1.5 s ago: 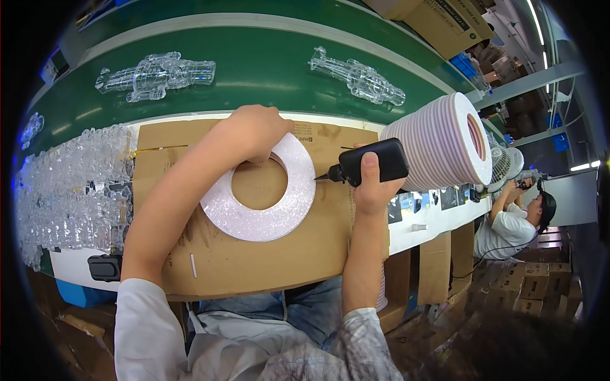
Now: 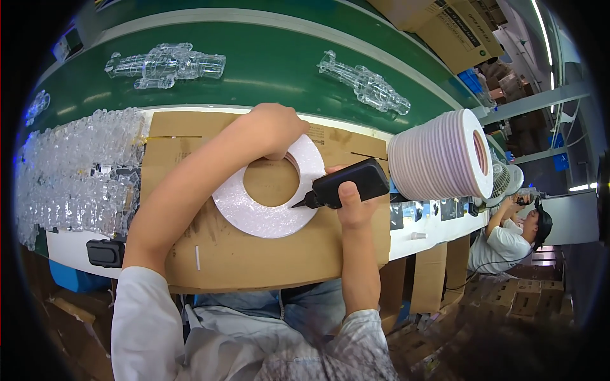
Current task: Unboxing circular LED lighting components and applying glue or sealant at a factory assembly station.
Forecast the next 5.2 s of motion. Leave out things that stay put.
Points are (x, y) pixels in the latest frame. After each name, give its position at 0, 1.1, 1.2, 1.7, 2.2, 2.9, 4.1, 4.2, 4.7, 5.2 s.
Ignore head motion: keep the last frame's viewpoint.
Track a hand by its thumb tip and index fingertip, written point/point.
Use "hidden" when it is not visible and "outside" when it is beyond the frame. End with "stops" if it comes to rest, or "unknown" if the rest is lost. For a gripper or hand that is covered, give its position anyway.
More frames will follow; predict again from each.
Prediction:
black glue bottle: (348, 184) (349, 187) (344, 187) (343, 187) (347, 188) (349, 191) (362, 184) (361, 185) (358, 185) (376, 168)
white LED ring panel: (270, 181) (274, 178) (274, 178) (275, 177) (275, 179) (272, 174) (272, 173) (271, 174) (270, 174) (277, 163)
left hand: (265, 149)/(289, 135) (281, 155)/(287, 135) (281, 155)/(286, 135) (281, 156)/(287, 132) (292, 154)/(303, 132) (279, 149)/(294, 130) (278, 145)/(293, 129) (278, 145)/(293, 129) (276, 144)/(294, 129) (259, 136)/(264, 123)
right hand: (342, 186)/(342, 167) (344, 191)/(338, 172) (338, 189)/(335, 170) (336, 187)/(334, 171) (337, 193)/(335, 172) (341, 194)/(339, 179) (357, 186)/(357, 168) (356, 186)/(355, 169) (351, 187)/(349, 173) (356, 175)/(366, 156)

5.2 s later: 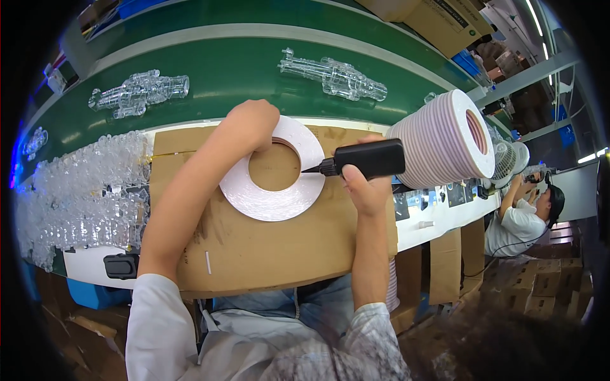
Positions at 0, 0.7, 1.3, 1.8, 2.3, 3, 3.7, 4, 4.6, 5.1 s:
black glue bottle: (367, 159) (348, 167) (348, 169) (349, 168) (356, 180) (352, 181) hidden hidden hidden hidden
left hand: (255, 144)/(258, 131) (366, 163)/(346, 153) (360, 163)/(339, 154) (362, 162)/(341, 154) (362, 174)/(340, 169) (357, 169)/(343, 167) (350, 176)/(331, 172) (345, 174)/(327, 169) (349, 183)/(332, 176) (345, 182)/(327, 174)
right hand: (348, 168)/(357, 149) (313, 178)/(333, 162) (310, 180)/(329, 168) (311, 180)/(337, 165) (306, 196)/(329, 172) (307, 194)/(333, 169) (287, 213)/(304, 183) (290, 206)/(321, 165) unknown

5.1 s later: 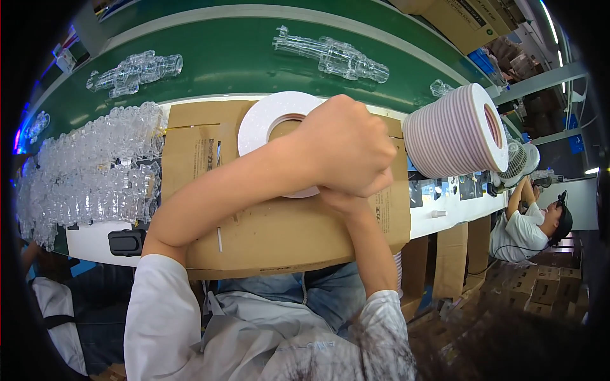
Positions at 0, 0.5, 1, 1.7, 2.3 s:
black glue bottle: hidden (367, 158) (385, 134) stops
white LED ring panel: (292, 144) (292, 144) (287, 135) (206, 46) (207, 59)
left hand: (371, 162)/(354, 152) (380, 135)/(361, 111) (273, 113)/(257, 93) (200, 37)/(186, 38) (207, 27)/(195, 22)

